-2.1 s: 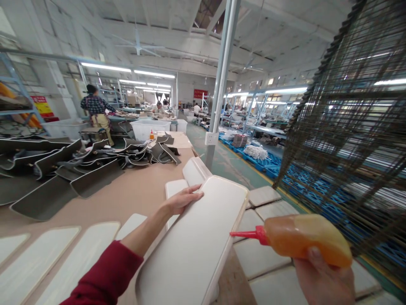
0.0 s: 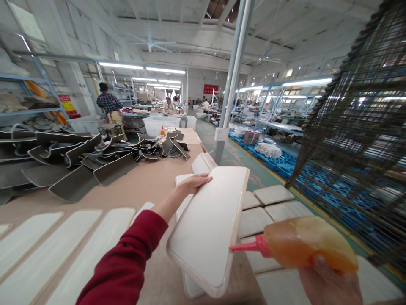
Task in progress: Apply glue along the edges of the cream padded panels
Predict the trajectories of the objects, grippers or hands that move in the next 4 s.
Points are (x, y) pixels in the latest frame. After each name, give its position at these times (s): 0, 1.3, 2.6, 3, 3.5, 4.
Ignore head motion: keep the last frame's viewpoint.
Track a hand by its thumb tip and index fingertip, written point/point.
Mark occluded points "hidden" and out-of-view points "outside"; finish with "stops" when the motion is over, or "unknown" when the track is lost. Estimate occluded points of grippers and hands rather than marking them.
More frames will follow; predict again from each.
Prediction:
cream padded panel: (209, 227) (207, 209) (219, 196) (221, 212) (216, 213) (213, 212)
amber glue bottle with red nozzle: hidden (305, 245) (310, 227) (308, 192) (299, 198) (311, 202)
left hand: (214, 179)/(217, 178) (203, 174)/(205, 171) (196, 170)/(193, 165) (207, 171)/(206, 164) stops

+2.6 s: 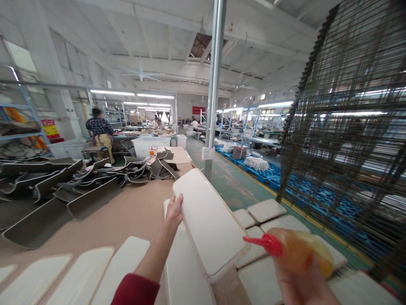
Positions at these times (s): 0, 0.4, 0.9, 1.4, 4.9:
cream padded panel: (209, 222) (211, 242) (205, 244) (203, 243) hidden
amber glue bottle with red nozzle: (298, 252) (287, 213) (281, 219) (292, 224) hidden
left hand: (183, 194)/(181, 189) (194, 195)/(193, 187) stops
right hand: (309, 257)/(297, 244) (293, 215)/(297, 208) (287, 221)/(290, 205) (298, 227)/(296, 215) unknown

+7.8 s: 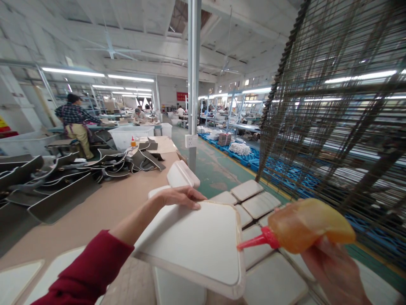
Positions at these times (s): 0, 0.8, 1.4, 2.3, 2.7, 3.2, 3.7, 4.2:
cream padded panel: (193, 242) (187, 231) (185, 229) (189, 235) (189, 236) (196, 244) (208, 252) (217, 267)
amber glue bottle with red nozzle: (306, 225) (303, 229) (306, 233) (294, 228) (292, 227) (301, 232) (320, 242) (340, 258)
left hand: (201, 211)/(212, 212) (195, 206)/(203, 208) (190, 201)/(196, 201) (191, 204)/(196, 205) (193, 204)/(197, 206) (201, 204)/(204, 208) (215, 206)/(215, 211) (222, 211)/(219, 216)
right hand: (314, 229)/(310, 207) (310, 234)/(310, 225) (309, 238)/(315, 222) (293, 228)/(303, 216) (292, 228)/(300, 215) (303, 233)/(307, 218) (323, 245)/(324, 225) (353, 268)/(341, 236)

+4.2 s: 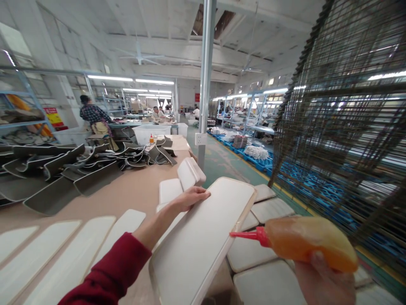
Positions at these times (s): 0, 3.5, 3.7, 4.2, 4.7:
cream padded panel: (203, 237) (165, 193) (166, 196) (171, 213) (170, 210)
amber glue bottle with red nozzle: (306, 241) (227, 223) (228, 226) (203, 186) (199, 208)
left hand: (213, 195)/(212, 201) (147, 178)/(147, 179) (147, 183)/(146, 184) (155, 190)/(154, 190) (158, 184)/(158, 182)
right hand: (311, 246)/(315, 225) (233, 225)/(227, 214) (235, 222)/(229, 216) (204, 184)/(212, 177) (197, 211)/(208, 197)

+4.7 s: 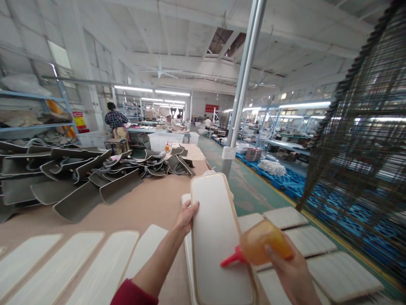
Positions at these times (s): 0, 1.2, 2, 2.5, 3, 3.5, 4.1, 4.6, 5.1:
cream padded panel: (219, 237) (222, 243) (213, 244) (210, 228) (213, 227) (211, 225) (213, 228) (236, 252) (235, 250)
amber glue bottle with red nozzle: (263, 243) (285, 256) (307, 248) (338, 287) (325, 288) (310, 291) (305, 268) (290, 222) (280, 217)
left hand: (201, 203)/(200, 200) (205, 217)/(204, 204) (200, 212)/(201, 199) (189, 214)/(186, 209) (191, 214)/(190, 207) (191, 214)/(189, 207) (195, 212)/(190, 203) (219, 221)/(217, 205) (221, 220)/(223, 202)
right hand: (267, 249)/(270, 229) (295, 261)/(295, 248) (320, 247)/(313, 236) (343, 284)/(342, 272) (327, 286)/(339, 287) (313, 290)/(324, 285) (312, 271)/(304, 257) (294, 225)/(302, 213) (284, 221)/(295, 207)

